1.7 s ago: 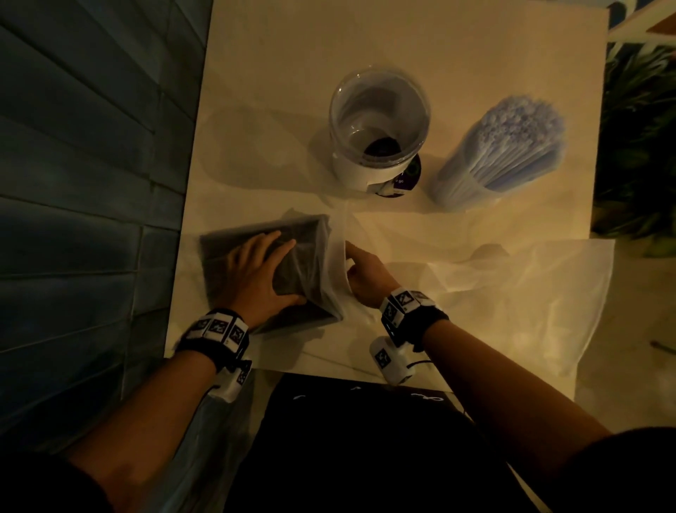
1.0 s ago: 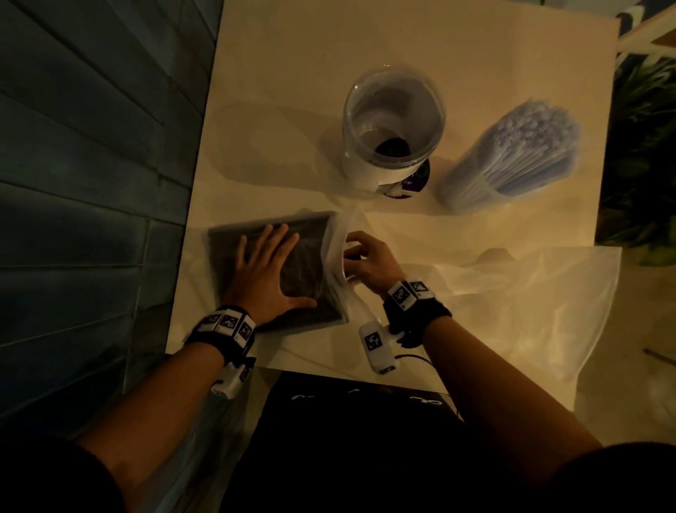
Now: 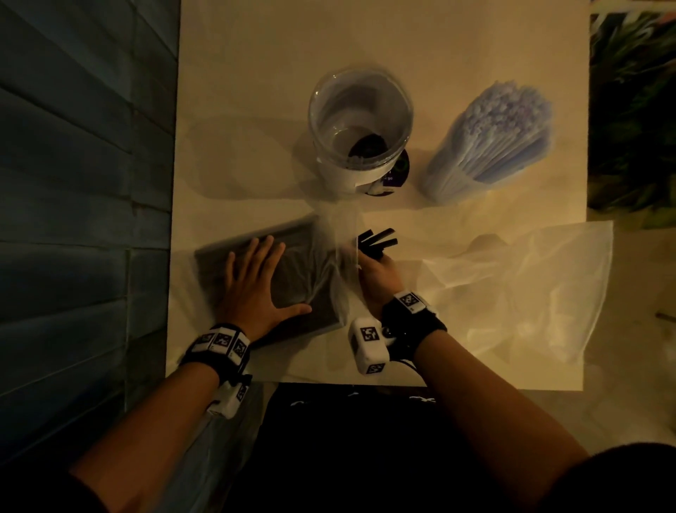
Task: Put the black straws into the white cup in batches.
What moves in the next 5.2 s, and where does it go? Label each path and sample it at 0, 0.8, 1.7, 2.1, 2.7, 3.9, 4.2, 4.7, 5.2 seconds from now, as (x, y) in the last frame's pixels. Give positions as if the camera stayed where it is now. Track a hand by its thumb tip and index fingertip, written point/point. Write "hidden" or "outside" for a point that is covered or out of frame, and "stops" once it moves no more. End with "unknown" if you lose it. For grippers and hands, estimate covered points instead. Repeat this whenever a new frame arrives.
clear plastic bag of black straws: (277, 283) (278, 280) (278, 279) (281, 267) (281, 267) (281, 267) (281, 267) (275, 295) (275, 295)
bunch of black straws: (364, 248) (402, 228) (473, 157) (381, 181) (474, 20) (378, 141) stops
left hand: (310, 306)/(280, 244) (310, 301)/(280, 242) (310, 281)/(279, 234) (298, 211)/(337, 219) (301, 135)/(296, 143) (339, 160)/(327, 131) (289, 183)/(288, 178) (301, 318)/(284, 245) (303, 319)/(284, 247)
right hand: (342, 247)/(340, 252) (386, 209)/(391, 212) (451, 123)/(456, 134) (326, 166)/(337, 174) outside (408, 44)/(427, 48) (386, 233)/(389, 248) (333, 281)/(333, 274) (343, 268)/(347, 262)

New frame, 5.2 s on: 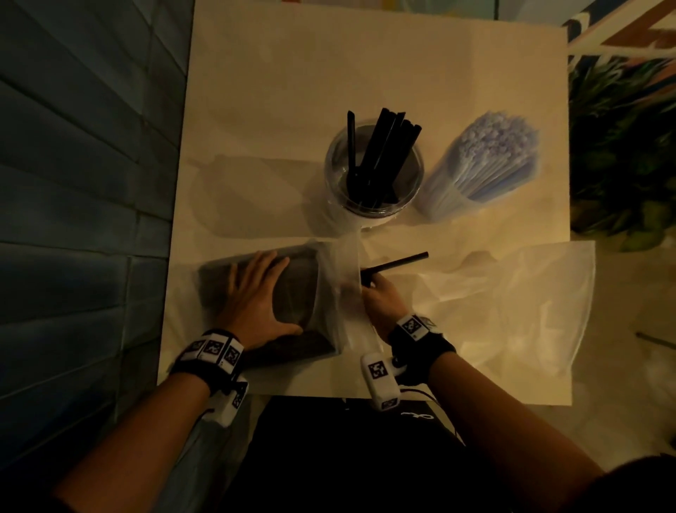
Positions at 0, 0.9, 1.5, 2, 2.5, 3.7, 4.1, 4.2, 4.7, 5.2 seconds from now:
clear plastic bag of black straws: (277, 304) (281, 302) (284, 303) (289, 301) (289, 301) (289, 301) (289, 301) (289, 301) (293, 296) (279, 303)
bunch of black straws: hidden (365, 267) (409, 260) (462, 223) (312, 170) (501, 76) (398, 160) (397, 163) hidden hidden
left hand: (301, 330)/(284, 258) (301, 326)/(286, 255) (334, 316)/(312, 245) (422, 261)/(410, 250) (365, 200)/(353, 226) (381, 211)/(320, 131) (398, 211)/(343, 127) (395, 211)/(341, 127) (320, 314)/(293, 247) (313, 321)/(292, 258)
right hand: (343, 280)/(346, 275) (353, 267)/(351, 266) (404, 249)/(401, 252) (454, 216)/(451, 214) (403, 243)/(409, 246) outside/(488, 50) (406, 92)/(416, 99) (435, 78)/(446, 78) (377, 293)/(371, 298) (339, 295)/(340, 299)

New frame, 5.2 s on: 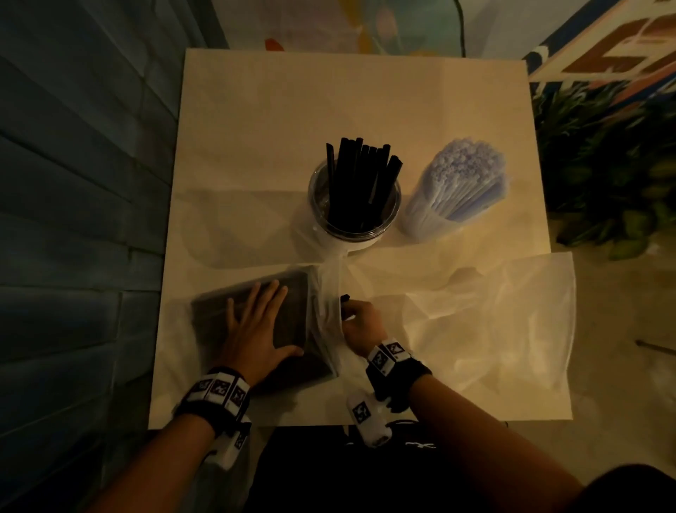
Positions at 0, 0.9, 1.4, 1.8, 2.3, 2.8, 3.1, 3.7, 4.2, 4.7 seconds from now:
bunch of black straws: hidden (356, 306) (360, 296) (361, 290) (384, 289) (425, 168) (422, 85) (351, 171) (344, 199) (455, 145)
left hand: (305, 347)/(282, 285) (304, 349)/(278, 284) (303, 351)/(278, 285) (303, 350)/(278, 284) (303, 347)/(278, 281) (293, 261)/(294, 236) (283, 201)/(303, 191) (309, 222)/(332, 214) (311, 232)/(332, 244) (337, 226)/(329, 225)
right hand: (330, 319)/(331, 322) (337, 320)/(345, 320) (350, 302)/(349, 302) (324, 291)/(322, 302) (369, 273)/(371, 280) (385, 140)/(390, 149) (378, 49)/(386, 63) (301, 160)/(320, 188) (289, 179)/(304, 185) (427, 89)/(433, 134)

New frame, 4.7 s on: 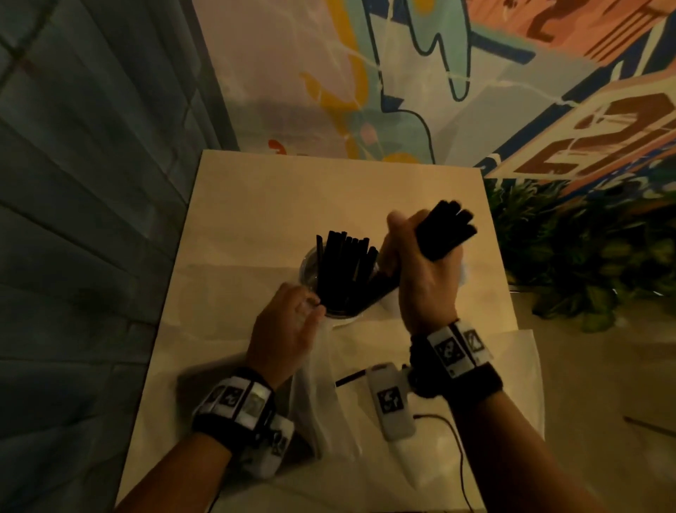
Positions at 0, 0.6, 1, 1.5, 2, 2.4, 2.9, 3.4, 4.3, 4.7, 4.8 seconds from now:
clear plastic bag of black straws: (269, 410) (269, 410) (269, 410) (255, 411) (256, 414) (254, 414) (258, 418) stops
bunch of black straws: hidden hidden hidden hidden hidden (332, 362) (386, 349) (362, 325) (297, 359) (266, 324) (266, 324)
left hand: (323, 307)/(317, 306) (335, 311)/(334, 313) (333, 317)/(334, 303) (275, 433)/(255, 355) (285, 432)/(262, 356) (285, 433)/(261, 355) (286, 431)/(263, 355) (358, 364)/(352, 323) (326, 345)/(315, 370) (317, 330)/(307, 349) (317, 334)/(307, 355)
right hand: (390, 216)/(396, 247) (375, 221)/(383, 233) (390, 295)/(390, 304) (317, 386)/(322, 399) (323, 368)/(324, 371) (310, 364)/(309, 370) (379, 333)/(384, 339) (328, 328)/(337, 328) (361, 307)/(331, 299) (329, 332)/(282, 356) (329, 325)/(287, 346)

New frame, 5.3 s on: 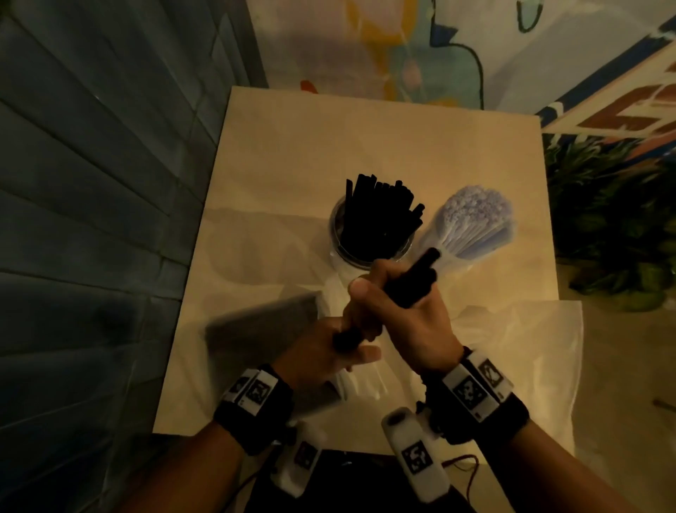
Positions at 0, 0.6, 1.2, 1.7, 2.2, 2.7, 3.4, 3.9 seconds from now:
clear plastic bag of black straws: (285, 354) (285, 354) (288, 359) (279, 358) (279, 362) stops
bunch of black straws: (389, 299) (434, 198) hidden hidden hidden hidden hidden hidden
left hand: (373, 348)/(367, 339) (332, 342)/(321, 332) (290, 368)/(266, 311) (280, 352)/(272, 317) (285, 353)/(276, 322) (286, 353)/(279, 323) (287, 353)/(281, 323) (292, 355)/(284, 325)
right hand: (347, 278)/(367, 308) (399, 169)/(407, 193) (436, 231)/(430, 242) (332, 343)/(328, 322) (332, 337)/(326, 332) (317, 331)/(317, 327) (326, 327)/(318, 325) (340, 328)/(336, 320)

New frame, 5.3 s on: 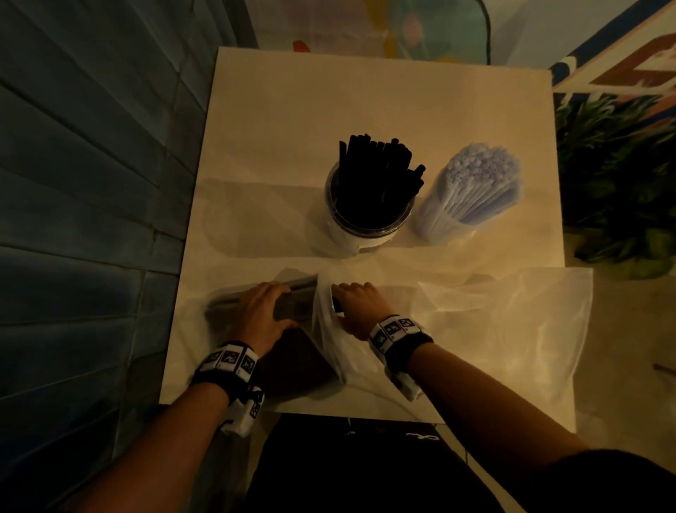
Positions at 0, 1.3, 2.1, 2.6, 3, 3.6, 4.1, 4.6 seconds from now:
bunch of black straws: (334, 300) (275, 274) (355, 262) (391, 147) hidden hidden hidden hidden
left hand: (296, 326)/(289, 294) (322, 260)/(316, 290) (375, 291)/(383, 270) (278, 328)/(263, 290) (277, 322)/(259, 284) (281, 345)/(259, 286) stops
right hand: (334, 310)/(333, 295) (309, 315)/(306, 300) (319, 242)/(331, 264) (370, 109)/(379, 135) (393, 208)/(386, 218) (328, 321)/(325, 322) (308, 312)/(312, 295) (309, 313)/(312, 298)

